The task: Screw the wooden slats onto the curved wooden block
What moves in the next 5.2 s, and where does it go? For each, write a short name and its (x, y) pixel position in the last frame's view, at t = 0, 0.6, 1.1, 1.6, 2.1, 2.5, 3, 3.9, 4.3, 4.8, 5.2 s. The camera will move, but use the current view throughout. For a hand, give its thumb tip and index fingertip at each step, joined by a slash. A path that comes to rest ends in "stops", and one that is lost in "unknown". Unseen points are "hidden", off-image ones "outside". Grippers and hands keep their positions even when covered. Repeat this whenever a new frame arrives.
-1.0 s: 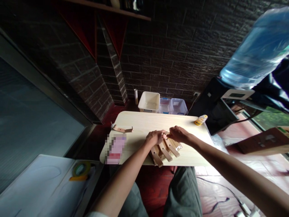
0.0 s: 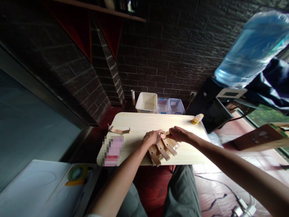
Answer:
right hand: (168, 137)/(173, 136) (169, 137)/(167, 136) (167, 136)/(171, 135) (167, 137)/(165, 134) stops

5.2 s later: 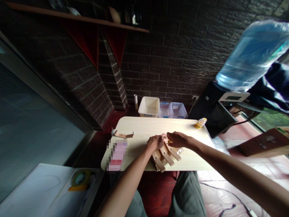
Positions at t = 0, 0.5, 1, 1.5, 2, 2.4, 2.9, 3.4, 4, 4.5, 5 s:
yellow and black screwdriver: (170, 140) (169, 137) (170, 138) (171, 138) (172, 138) (189, 138) (191, 147) stops
left hand: (164, 141)/(165, 136) (165, 140)/(166, 135) (165, 140)/(165, 135) (166, 140)/(166, 136) (165, 140)/(166, 136) (167, 141)/(167, 136) (171, 141)/(171, 137) (170, 140)/(170, 138) (171, 141)/(170, 137) (131, 132)/(131, 131) (130, 137)/(133, 132)
right hand: (170, 143)/(170, 139) (168, 140)/(171, 137) (170, 141)/(169, 138) (170, 141)/(170, 137) (170, 140)/(174, 139) (190, 138)/(189, 142) (194, 148)/(191, 147) (195, 148)/(192, 147) (195, 148)/(192, 148) (194, 149)/(191, 149) (192, 148)/(188, 147)

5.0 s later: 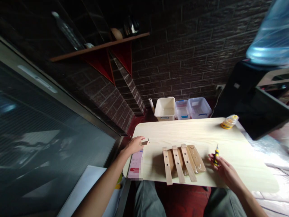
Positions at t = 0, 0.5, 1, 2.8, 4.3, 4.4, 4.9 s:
curved wooden block with attached slats: (183, 162) (183, 162) (183, 162) (181, 160) (172, 155) stops
yellow and black screwdriver: (216, 157) (209, 148) (210, 150) stops
curved wooden slat with two holes: (143, 143) hidden hidden (219, 184) (210, 179) (209, 177) (202, 173)
left hand: (143, 146)/(145, 139) (145, 145)/(148, 142) (145, 139)/(147, 137) (168, 177)/(174, 176) (147, 142)/(148, 142) stops
right hand: (217, 158)/(212, 156) (208, 153)/(213, 153) (219, 156)/(219, 155) (221, 191)/(213, 186) (211, 182)/(206, 183) (211, 180)/(206, 181) (204, 175)/(201, 181)

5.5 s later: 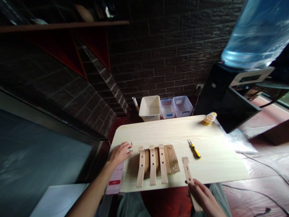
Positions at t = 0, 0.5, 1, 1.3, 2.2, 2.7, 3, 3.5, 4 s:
curved wooden slat with two holes: (190, 180) (185, 172) (169, 160) (170, 164) (174, 169) stops
small dark screw: (131, 150) (132, 149) (127, 155) (131, 165) (181, 199) (185, 211) (186, 215) outside (188, 202)
left hand: (130, 152)/(131, 149) (132, 151)/(133, 150) (128, 160)/(126, 157) (131, 168)/(131, 165) (178, 200)/(180, 191) (180, 215)/(180, 203) (182, 216)/(179, 204) (183, 216)/(182, 212) (174, 207)/(176, 207)
right hand: (193, 185)/(188, 188) (187, 175)/(183, 174) (170, 163)/(175, 164) (170, 166)/(175, 167) (186, 205)/(179, 197) (192, 216)/(187, 210) outside/(188, 216) outside/(187, 216) (195, 210)/(191, 202)

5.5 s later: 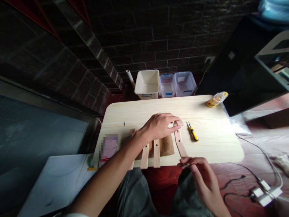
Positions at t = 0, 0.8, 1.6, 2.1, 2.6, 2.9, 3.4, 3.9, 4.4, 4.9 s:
curved wooden slat with two holes: (179, 142) (168, 141) (193, 141) (198, 144) (199, 144) (198, 144) (179, 148) (171, 142) stops
small dark screw: (186, 165) (176, 162) (200, 159) (207, 162) (207, 162) (207, 162) (189, 171) (175, 163) stops
left hand: (179, 127)/(181, 122) (163, 119)/(166, 121) (168, 129)/(168, 129) (170, 133)/(172, 130) (173, 130)/(171, 129) (171, 127)/(171, 126) (172, 132)/(170, 129) (172, 117)/(169, 122) (173, 127)/(174, 125) (172, 126)/(172, 125)
right hand: (193, 168)/(189, 166) (184, 164)/(181, 163) (208, 161)/(205, 159) (214, 164)/(211, 162) (215, 165)/(212, 162) (213, 165)/(211, 163) (195, 174)/(191, 172) (180, 168)/(177, 166) (181, 165)/(179, 164) (179, 165)/(177, 164)

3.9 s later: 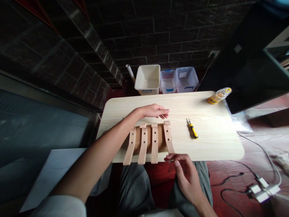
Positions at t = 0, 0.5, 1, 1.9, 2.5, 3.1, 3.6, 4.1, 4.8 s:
small dark screw: (172, 160) (173, 161) (171, 160) (165, 161) (165, 160) (164, 160) (165, 161) (165, 161) (171, 159)
left hand: (170, 113)/(168, 118) (172, 123)/(172, 122) (170, 123)/(171, 122) (165, 124)/(166, 122) stops
right hand: (177, 165)/(173, 163) (178, 162)/(176, 161) (176, 162)/(174, 161) (170, 163)/(168, 162) (169, 163)/(167, 161) (170, 163)/(167, 162) (170, 163)/(167, 162) (170, 163)/(167, 161) (175, 162)/(174, 161)

